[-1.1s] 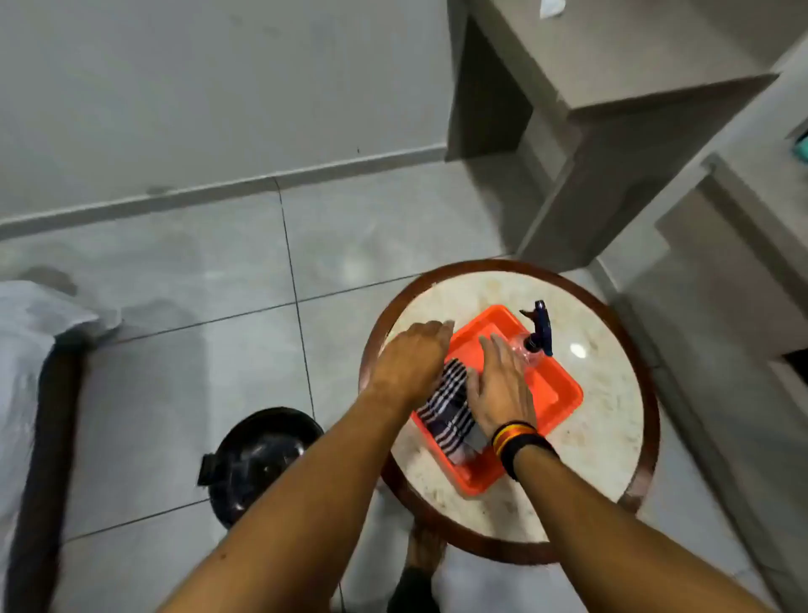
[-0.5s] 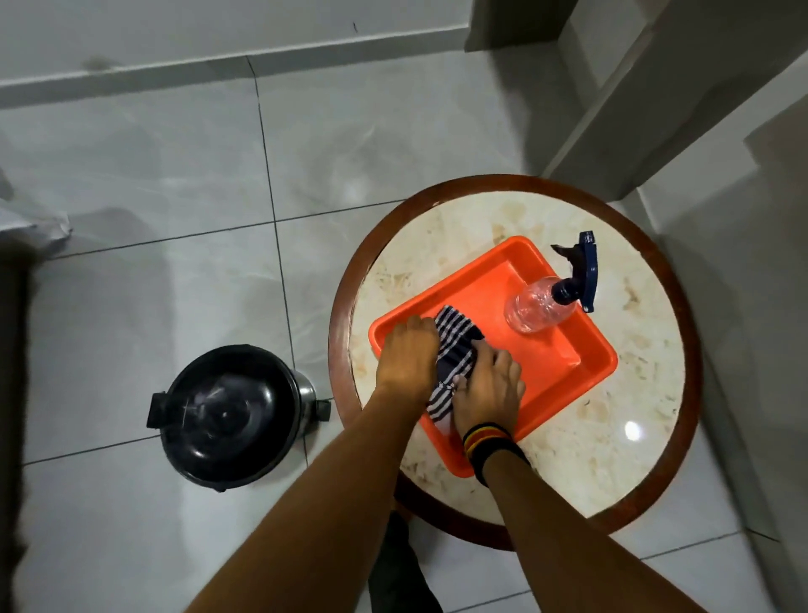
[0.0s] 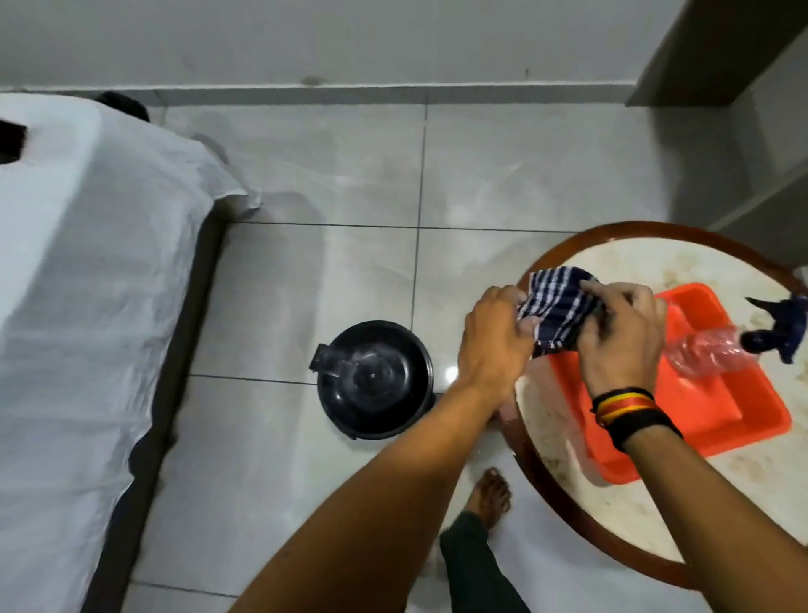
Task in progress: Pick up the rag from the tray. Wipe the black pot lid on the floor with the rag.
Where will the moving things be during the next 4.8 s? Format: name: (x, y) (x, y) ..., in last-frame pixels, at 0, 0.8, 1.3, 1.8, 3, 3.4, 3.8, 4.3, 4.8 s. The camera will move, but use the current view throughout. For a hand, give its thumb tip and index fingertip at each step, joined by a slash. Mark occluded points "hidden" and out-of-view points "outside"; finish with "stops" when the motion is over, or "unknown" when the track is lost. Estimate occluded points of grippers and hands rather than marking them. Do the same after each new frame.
navy and white checked rag: (558, 310) (366, 365) (381, 368) (382, 375) (371, 363) (369, 358) (372, 393) (366, 363) (371, 344)
black lidded pot: (375, 379) (375, 379) (369, 376) (370, 374) (367, 376) (369, 373) (370, 372) (359, 377) (359, 369)
left hand: (532, 315)/(525, 296) (361, 406)/(319, 359) (374, 418)/(327, 359) (373, 415)/(326, 359) (346, 418)/(319, 351) (337, 420)/(319, 349) (337, 413)/(318, 351) (341, 422)/(315, 383) (347, 422)/(333, 345)
right hand: (600, 325)/(589, 286) (366, 371)/(373, 344) (384, 388)/(386, 361) (382, 393)/(386, 367) (367, 379)/(364, 354) (373, 375)/(359, 356) (374, 426)/(356, 401) (365, 386)/(355, 363) (363, 365)/(363, 337)

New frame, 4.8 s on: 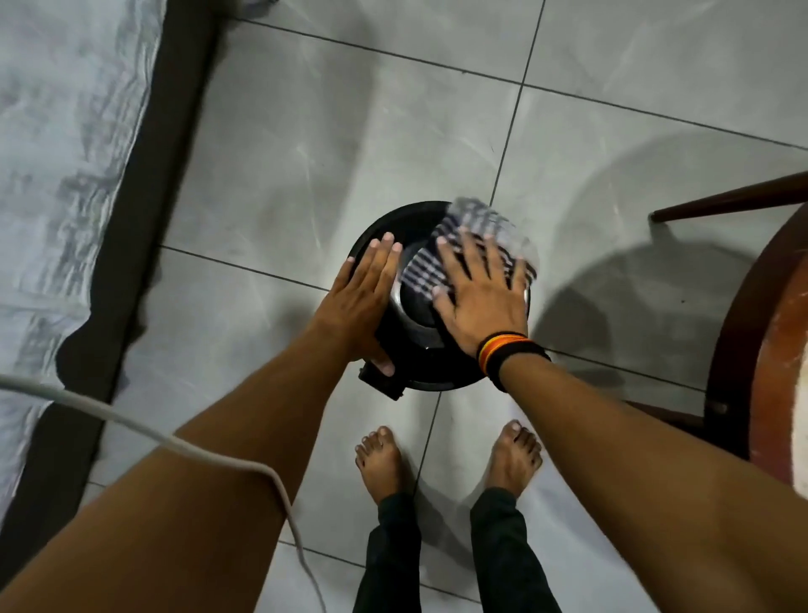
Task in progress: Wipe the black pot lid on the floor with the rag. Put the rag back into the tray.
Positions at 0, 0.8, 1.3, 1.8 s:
navy and white checked rag: (470, 257) (469, 339) (443, 337) (555, 315)
left hand: (402, 378)/(395, 246) (404, 369)/(394, 245) (391, 308)/(382, 287) (509, 298)/(508, 278)
right hand: (441, 289)/(447, 241) (447, 384)/(453, 325) (457, 351)/(506, 351) (577, 318)/(589, 317)

